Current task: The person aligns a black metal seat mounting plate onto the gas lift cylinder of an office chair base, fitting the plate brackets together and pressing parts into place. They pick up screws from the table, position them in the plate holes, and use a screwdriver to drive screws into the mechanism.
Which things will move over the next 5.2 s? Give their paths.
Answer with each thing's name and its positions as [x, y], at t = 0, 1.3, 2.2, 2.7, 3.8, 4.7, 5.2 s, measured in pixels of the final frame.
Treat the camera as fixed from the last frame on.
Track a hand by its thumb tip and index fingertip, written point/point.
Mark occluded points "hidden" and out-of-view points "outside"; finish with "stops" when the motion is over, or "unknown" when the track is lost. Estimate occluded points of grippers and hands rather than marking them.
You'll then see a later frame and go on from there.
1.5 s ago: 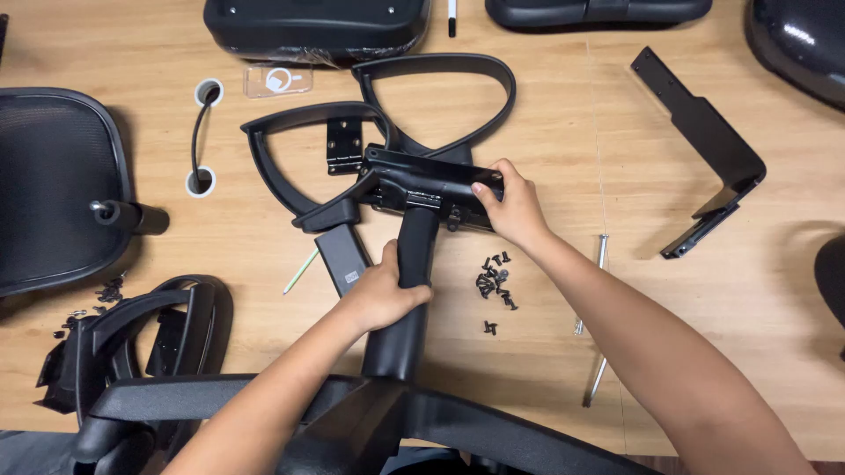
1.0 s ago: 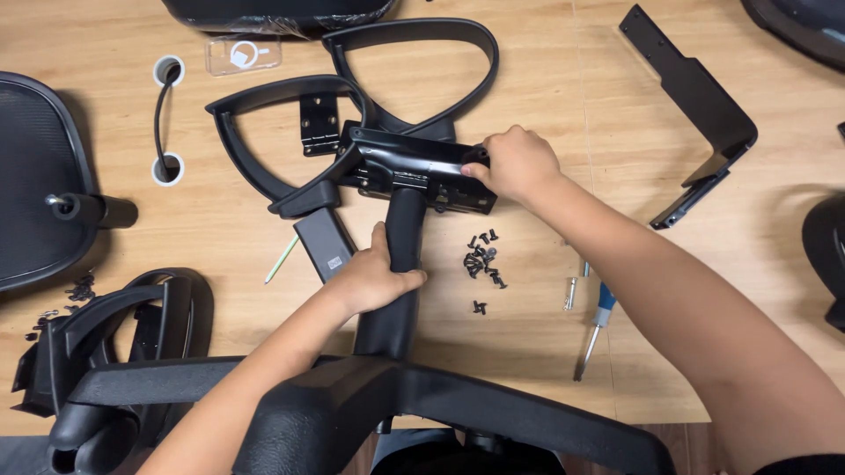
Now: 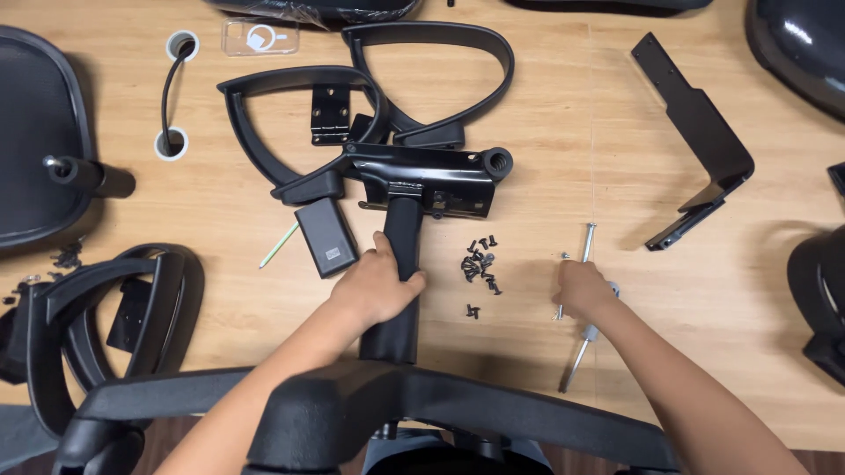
black chair base with gas lift and seat plate: [392, 321] [403, 291] [403, 291] [403, 291] [397, 299] stops
black L-shaped metal bracket: [709, 136] [709, 136] [709, 136] [709, 136] [709, 136] [720, 140] [671, 154]
black loop armrest: [298, 131] [294, 119] [298, 126] [284, 124] [268, 136] stops
left hand: [422, 277]/[370, 230] [311, 151]/[304, 151] [334, 178]/[323, 163] [308, 166]/[301, 169] [397, 191]/[397, 175] [432, 201]/[436, 188] [436, 206]/[441, 195]
right hand: [557, 299]/[567, 293] [452, 202]/[461, 196] [428, 229]/[432, 220] [439, 237]/[442, 228] [516, 192]/[514, 184] [682, 225]/[675, 222] [596, 208]/[583, 195]

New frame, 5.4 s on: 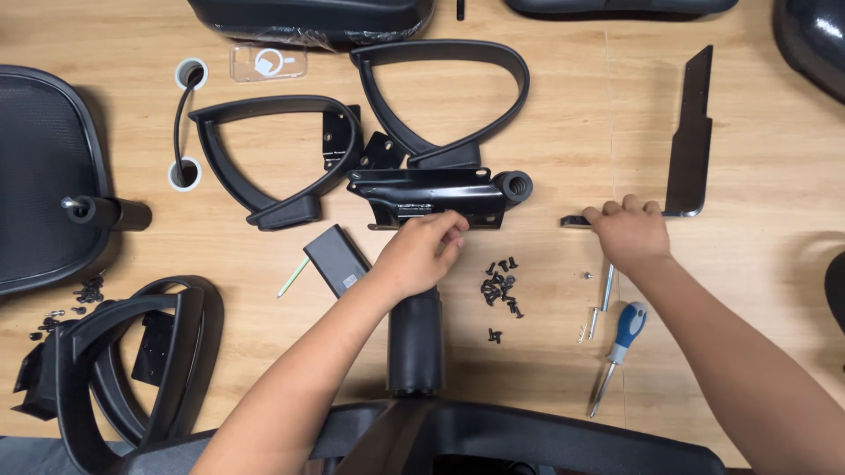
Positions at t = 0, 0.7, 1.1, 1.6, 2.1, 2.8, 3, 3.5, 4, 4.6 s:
black L-shaped metal bracket: [688, 169] [691, 181] [677, 199] [625, 176] [584, 155] [559, 150] [552, 154] [555, 153] [561, 166] [557, 158]
left hand: [460, 242]/[463, 230] [453, 245]/[457, 235] [442, 232]/[450, 222] [418, 217]/[420, 161] [435, 238]/[428, 165] [439, 244]/[428, 164] [448, 244]/[424, 164] [447, 240]/[428, 163] [446, 237]/[431, 162] [441, 230]/[431, 158]
right hand: [608, 229]/[593, 214] [635, 236]/[633, 220] [623, 265]/[621, 239] [594, 238]/[566, 219] [542, 213]/[529, 208] [524, 235]/[512, 201] [519, 238]/[511, 207] [519, 238]/[521, 213] [533, 213]/[571, 163] [541, 203]/[563, 158]

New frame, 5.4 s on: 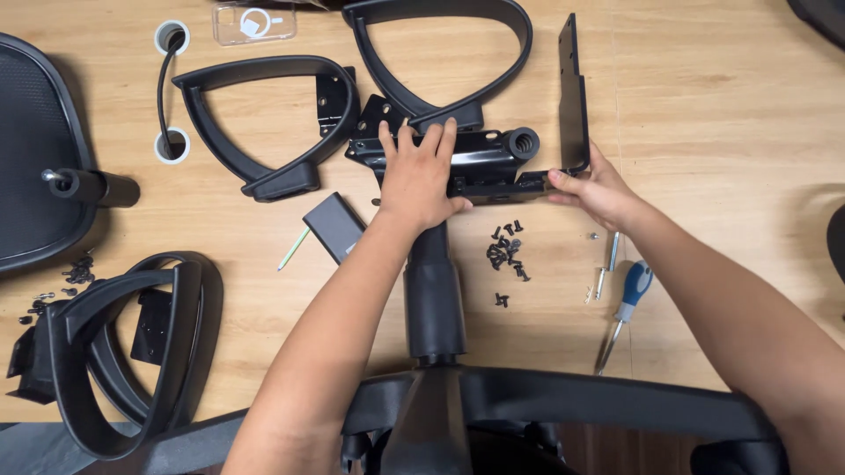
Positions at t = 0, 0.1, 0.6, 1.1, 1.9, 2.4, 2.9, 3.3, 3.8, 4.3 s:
black chair base with gas lift and seat plate: [433, 288] [433, 287] [434, 286] [430, 294] [427, 301] [429, 302] [428, 304] [426, 301] stops
black L-shaped metal bracket: [573, 125] [574, 125] [578, 129] [573, 128] [572, 147] [572, 148] [574, 151] [568, 147] [563, 143] [563, 142]
short silver pin bolt: [599, 282] [599, 282] [599, 282] [599, 282] [599, 282] [599, 282] [592, 279] [476, 246] [467, 236] hidden
left hand: [468, 209]/[447, 119] [468, 206]/[450, 121] [463, 200]/[441, 121] [459, 211]/[454, 145] [458, 215]/[451, 163] [457, 216]/[449, 164] [458, 216]/[449, 164] [454, 214]/[443, 162] stops
right hand: [553, 173]/[567, 136] [552, 173]/[570, 133] [555, 178]/[575, 138] [550, 178]/[572, 137] [548, 194]/[578, 149] [579, 223]/[584, 194] [591, 270]/[599, 262] [492, 246]/[488, 243] [473, 235]/[466, 234] [442, 237]/[432, 237]

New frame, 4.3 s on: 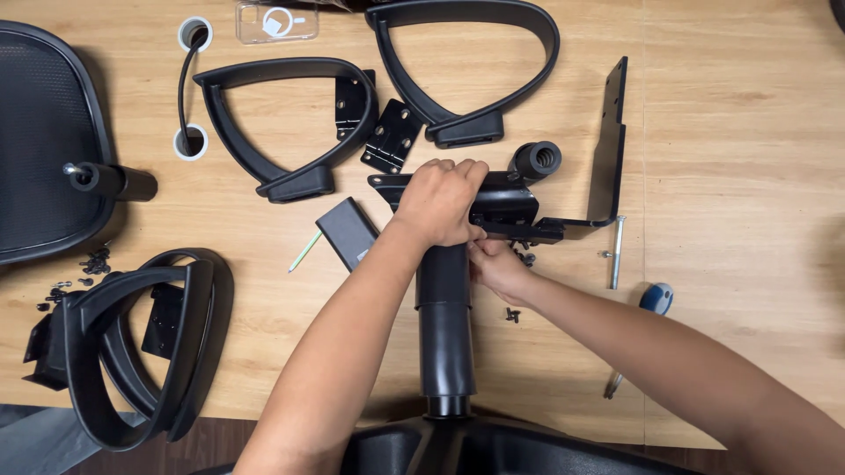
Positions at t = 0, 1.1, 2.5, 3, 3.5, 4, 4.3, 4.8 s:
black L-shaped metal bracket: [607, 172] [608, 178] [600, 161] [598, 156] [602, 159] [601, 159] [594, 162] [601, 168]
short silver pin bolt: hidden [643, 234] hidden hidden hidden hidden hidden [629, 181]
left hand: [477, 237]/[471, 181] [479, 237]/[476, 173] [524, 191]/[528, 174] [564, 239]/[551, 216] [492, 241]/[483, 167] [474, 245]/[488, 160] [475, 241]/[486, 170] [476, 239]/[485, 167]
right hand: [465, 251]/[454, 250] [633, 233]/[617, 244] [612, 186]/[597, 179] [625, 185]/[601, 189] [631, 190]/[602, 189] [624, 188]/[596, 188] [613, 188]/[593, 184] [622, 175]/[599, 179]

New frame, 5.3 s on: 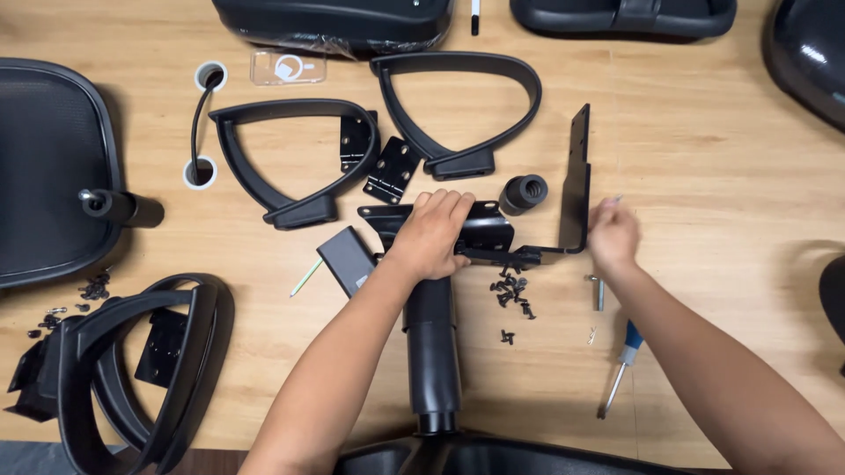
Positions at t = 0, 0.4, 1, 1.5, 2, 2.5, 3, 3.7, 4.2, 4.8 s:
short silver pin bolt: [615, 202] [595, 215] [561, 236] [530, 256] [527, 243] [526, 245] [526, 243] [524, 252] [526, 248] [530, 254]
left hand: [466, 264]/[471, 198] [463, 262]/[471, 197] [462, 260]/[471, 195] [462, 263]/[468, 196] [464, 268]/[474, 203] [469, 271]/[477, 207] [469, 277]/[478, 215] [467, 278]/[476, 216] [554, 340]/[528, 321] [506, 256]/[529, 268]
right hand: [604, 199]/[592, 215] [483, 243]/[491, 235] [464, 238]/[462, 228] [530, 256]/[546, 255] [532, 238]/[544, 240] [532, 232]/[547, 235] [530, 228]/[545, 231] [526, 237]/[543, 242] stops

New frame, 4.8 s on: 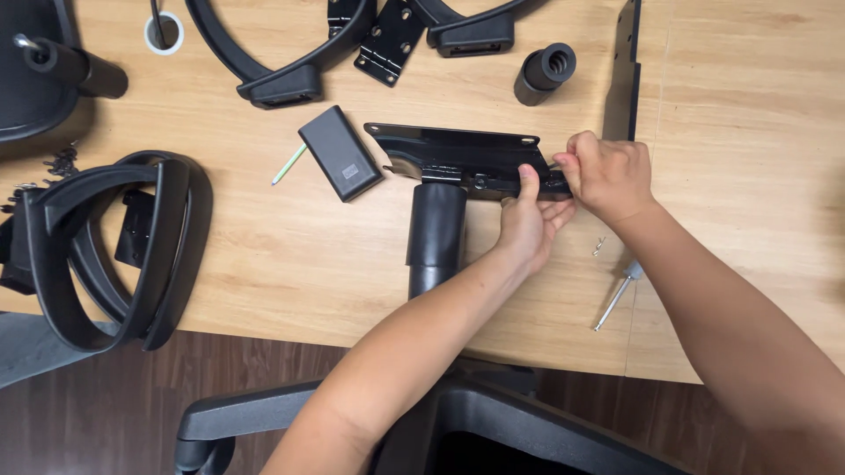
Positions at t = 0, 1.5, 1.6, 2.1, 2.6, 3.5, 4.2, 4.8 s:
black L-shaped metal bracket: [621, 106] [623, 125] [623, 122] [613, 126] [619, 122] [618, 122] [624, 119] [616, 121]
left hand: [526, 167]/[549, 181] [552, 180]/[549, 169] [555, 179]/[555, 170] [528, 180]/[534, 179] [538, 185]/[552, 184] [536, 180]/[541, 176] [539, 179]/[547, 174] [532, 178]/[544, 172]
right hand: [555, 152]/[578, 150] [488, 177]/[504, 171] [487, 179]/[501, 172] [490, 171]/[504, 163] [484, 172]/[498, 161] [477, 181]/[491, 172] [482, 187]/[482, 184] [500, 192]/[483, 182]

